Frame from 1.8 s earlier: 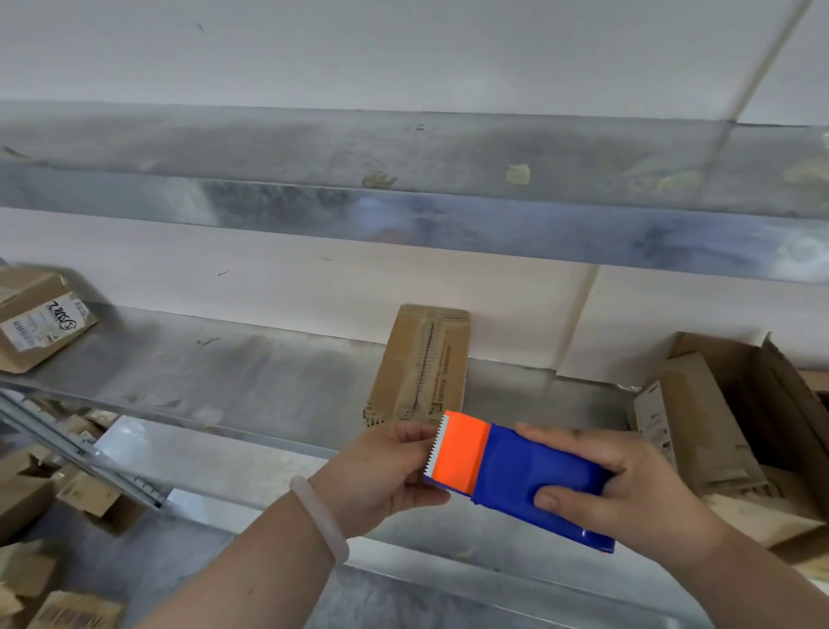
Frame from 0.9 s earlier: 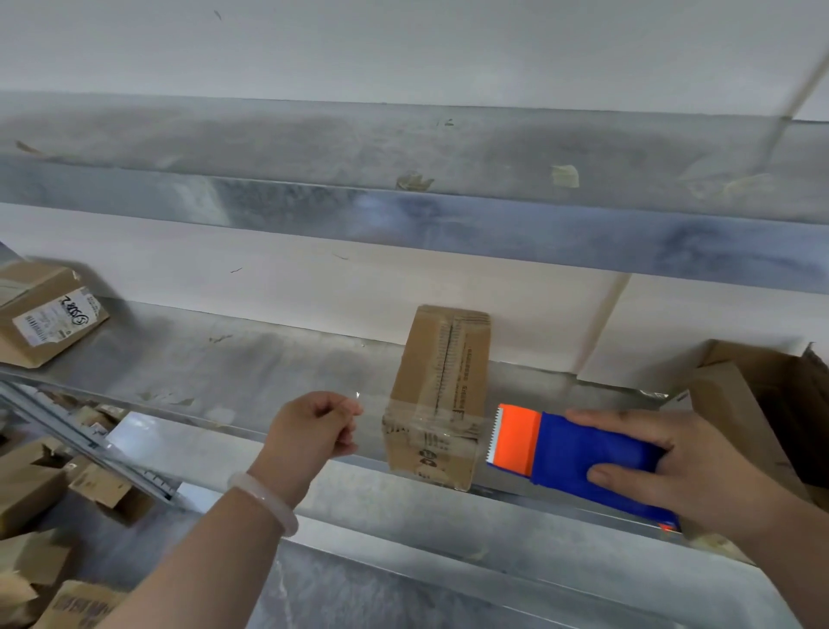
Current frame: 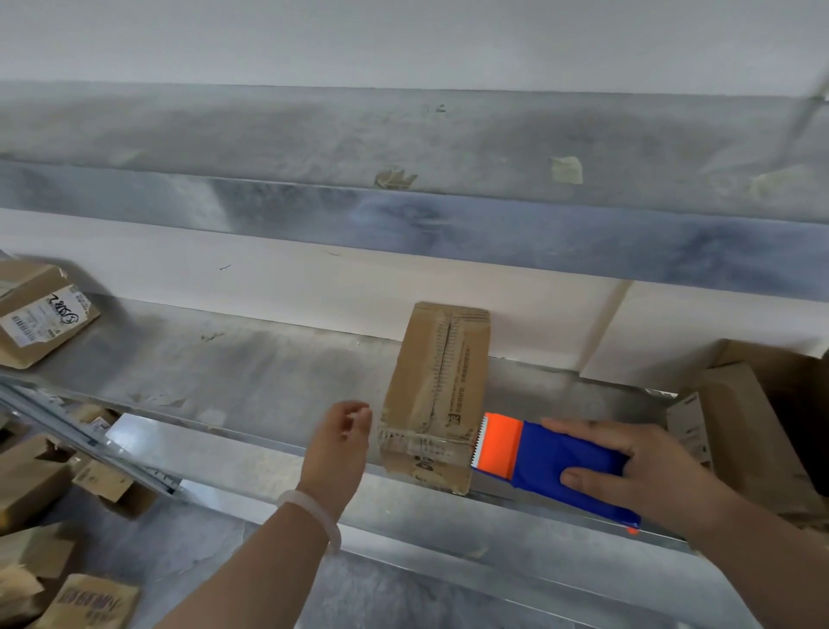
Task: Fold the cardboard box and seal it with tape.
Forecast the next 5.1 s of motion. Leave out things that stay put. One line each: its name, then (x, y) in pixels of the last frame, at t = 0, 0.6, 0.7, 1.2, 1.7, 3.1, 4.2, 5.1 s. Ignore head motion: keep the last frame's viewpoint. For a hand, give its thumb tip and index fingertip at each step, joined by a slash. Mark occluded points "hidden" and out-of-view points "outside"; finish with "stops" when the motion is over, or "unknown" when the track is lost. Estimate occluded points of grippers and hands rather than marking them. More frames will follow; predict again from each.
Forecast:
blue and orange tape dispenser: (554, 464) (573, 463) (588, 462) (596, 470) (576, 437) (569, 436) stops
narrow cardboard box with black print: (437, 393) (437, 393) (437, 393) (437, 393) (437, 393) (430, 376) stops
left hand: (366, 407)/(374, 409) (462, 440)/(463, 427) (461, 439)/(464, 428) (461, 439)/(464, 429) (463, 441)/(464, 429) (445, 445)/(455, 427) (387, 428)/(405, 407) (407, 395)/(413, 367)
right hand: (566, 478)/(545, 421) (591, 479)/(561, 421) (604, 476)/(570, 417) (590, 472)/(567, 415) (581, 430)/(578, 385) (482, 426)/(485, 399) (459, 446)/(457, 417) (458, 414)/(475, 384)

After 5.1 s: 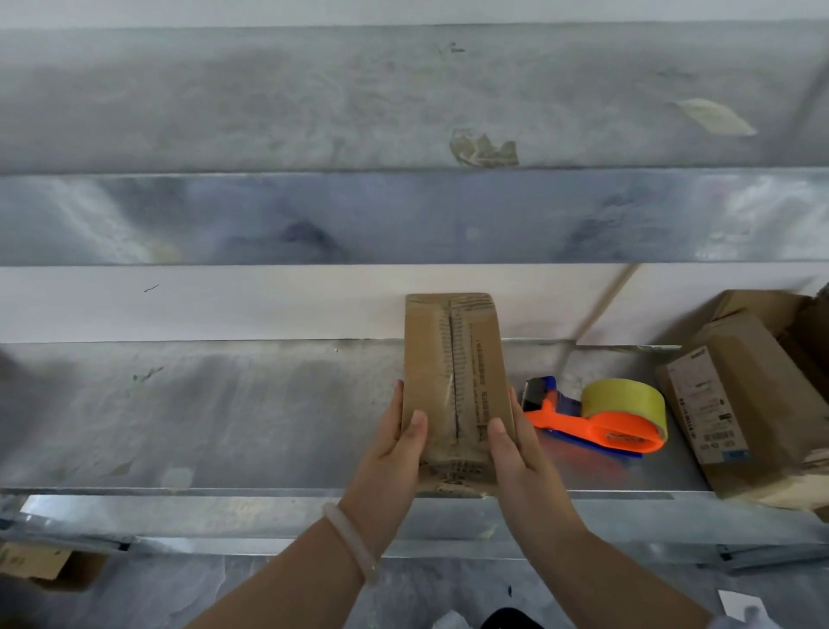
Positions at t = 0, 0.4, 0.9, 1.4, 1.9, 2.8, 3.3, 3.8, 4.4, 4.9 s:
narrow cardboard box with black print: (455, 392) (457, 395) (428, 443) (422, 424) (420, 426) (421, 414) (411, 419) (121, 495) outside outside
left hand: (428, 411)/(423, 374) (419, 401)/(420, 379) (351, 370)/(352, 356) (334, 381)/(358, 362) (394, 417)/(406, 387) (346, 364)/(339, 335) (320, 413)/(325, 396) (12, 558)/outside outside outside
right hand: (489, 421)/(496, 381) (489, 418)/(498, 376) (495, 416)/(490, 382) (495, 395)/(493, 353) (442, 418)/(428, 379) (495, 370)/(512, 325) (485, 375)/(491, 336) (245, 433)/(233, 368) outside outside

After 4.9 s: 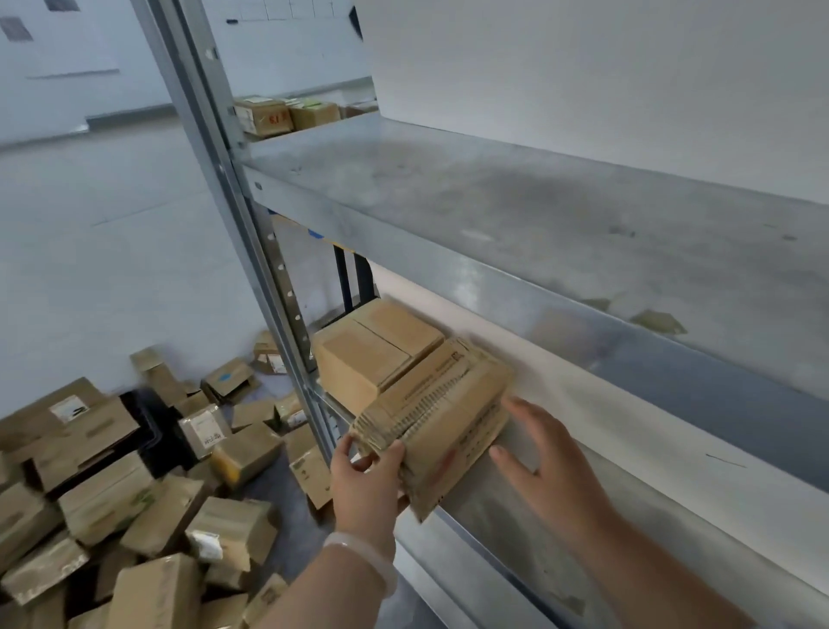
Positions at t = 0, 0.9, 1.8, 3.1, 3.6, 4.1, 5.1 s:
narrow cardboard box with black print: (434, 423) (445, 412) (487, 411) stops
left hand: (400, 440)/(358, 426) (394, 429)/(401, 399) outside unknown
right hand: (491, 448)/(500, 394) (435, 429)/(462, 401) unknown

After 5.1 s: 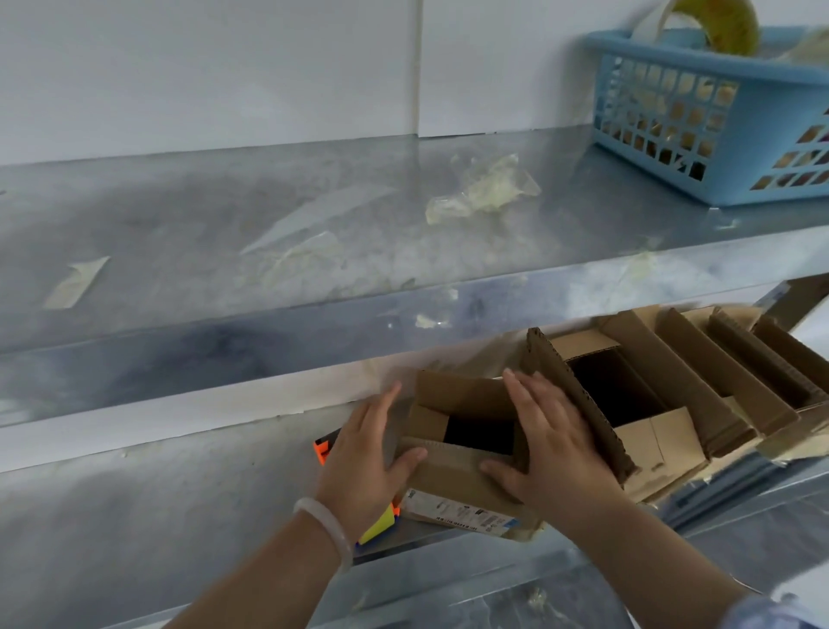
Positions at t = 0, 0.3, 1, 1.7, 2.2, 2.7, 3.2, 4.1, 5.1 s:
blue and orange tape dispenser: (373, 516) (373, 516) (335, 488) (260, 489) (403, 418) (455, 406) (393, 412) (382, 427) (377, 441)
small cardboard box with white and blue label: (469, 460) (455, 458) (414, 466) (379, 498) (386, 513) (384, 487) (381, 487) (380, 495) (380, 495)
left hand: (423, 447)/(404, 388) (424, 443)/(425, 402) (360, 488)/(339, 481) (231, 543)/(237, 486) (359, 458)/(398, 434) (360, 459)/(344, 415) (357, 458)/(354, 450) (316, 434)/(326, 426) (257, 472)/(274, 475)
right hand: (480, 455)/(504, 368) (480, 458)/(480, 407) (436, 462)/(444, 437) (398, 463)/(380, 416) (446, 398)/(394, 408) (476, 372)/(458, 350) (397, 384)/(382, 356) (377, 400)/(358, 376) (357, 427)/(335, 408)

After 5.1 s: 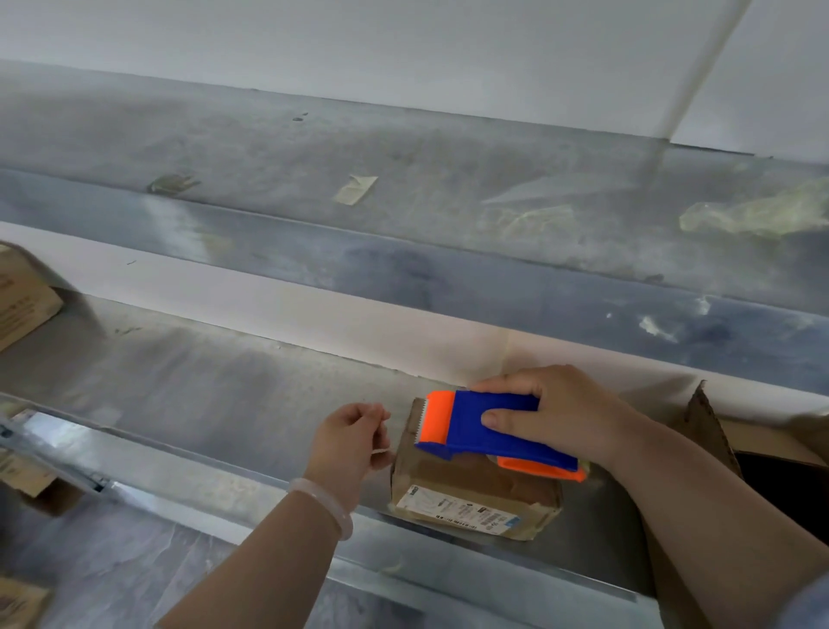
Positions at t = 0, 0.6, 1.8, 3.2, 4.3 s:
blue and orange tape dispenser: (495, 432) (493, 432) (548, 455) (557, 479) (557, 503)
small cardboard box with white and blue label: (475, 482) (475, 482) (433, 461) (418, 453) (407, 452)
left hand: (375, 408)/(386, 417) (399, 418)/(400, 429) (373, 394)/(385, 388) (411, 433)/(418, 414) (464, 430)/(431, 372)
right hand: (482, 411)/(469, 383) (476, 407)/(461, 377) (535, 435)/(519, 402) (540, 454)/(529, 421) (537, 474)/(527, 438)

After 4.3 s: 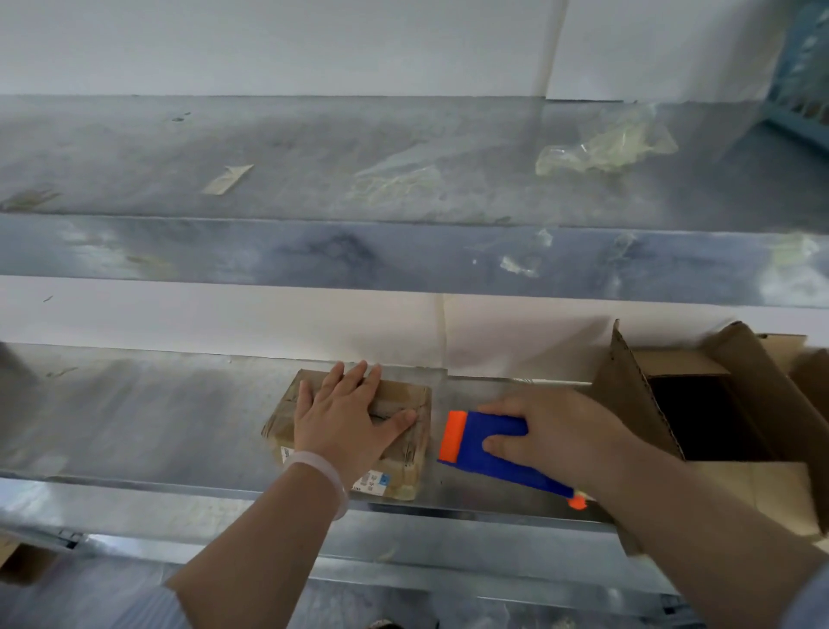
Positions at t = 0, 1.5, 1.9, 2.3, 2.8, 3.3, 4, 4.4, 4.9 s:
blue and orange tape dispenser: (505, 454) (482, 437) (448, 431) stops
small cardboard box with white and blue label: (356, 434) (340, 432) (340, 432) (344, 431) (340, 432) (339, 427) (329, 425) (330, 427) (328, 419)
left hand: (414, 404)/(378, 356) (325, 406)/(322, 361) (307, 392)/(305, 372) (307, 391)/(312, 374) (307, 394)/(322, 378) (324, 384)/(326, 383) (303, 377)/(299, 348) (309, 417)/(334, 394) (297, 422)/(311, 367)
right hand: (481, 430)/(472, 400) (479, 478)/(466, 463) (429, 401)/(437, 403) (434, 411)/(431, 400) (444, 399)/(427, 405) (394, 395)/(426, 382) (399, 395)/(442, 364) (367, 431)/(386, 407) (392, 421)/(424, 380)

